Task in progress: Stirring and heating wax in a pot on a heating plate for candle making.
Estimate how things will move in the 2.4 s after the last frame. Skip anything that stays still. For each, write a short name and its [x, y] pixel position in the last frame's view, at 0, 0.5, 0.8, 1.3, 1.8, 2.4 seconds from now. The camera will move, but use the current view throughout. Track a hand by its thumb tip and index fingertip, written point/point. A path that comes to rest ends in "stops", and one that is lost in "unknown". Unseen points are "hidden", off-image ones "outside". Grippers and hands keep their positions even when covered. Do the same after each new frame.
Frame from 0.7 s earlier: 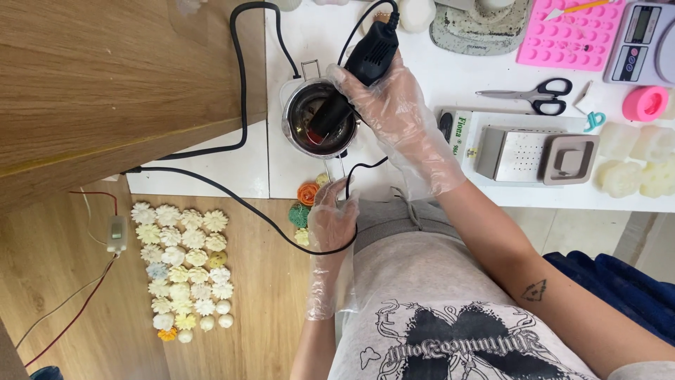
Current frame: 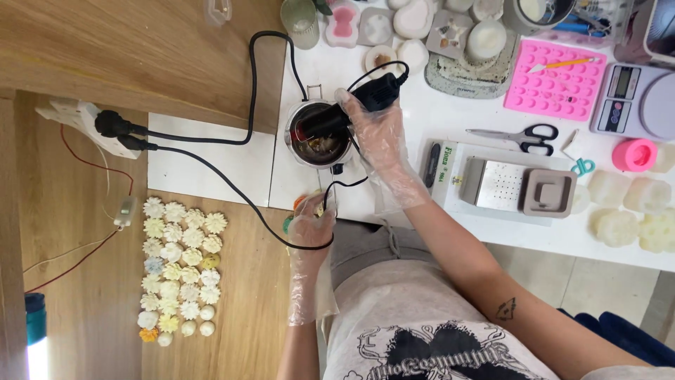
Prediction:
black heat gun: [350, 109] [360, 118] [360, 122] [362, 119] stops
left hand: [330, 211]/[324, 198] [343, 205]/[340, 200] [344, 204]/[336, 198] [342, 207]/[340, 202] stops
right hand: [343, 99]/[357, 96] [361, 108]/[377, 94] [361, 111]/[378, 98] [362, 108]/[384, 94] stops

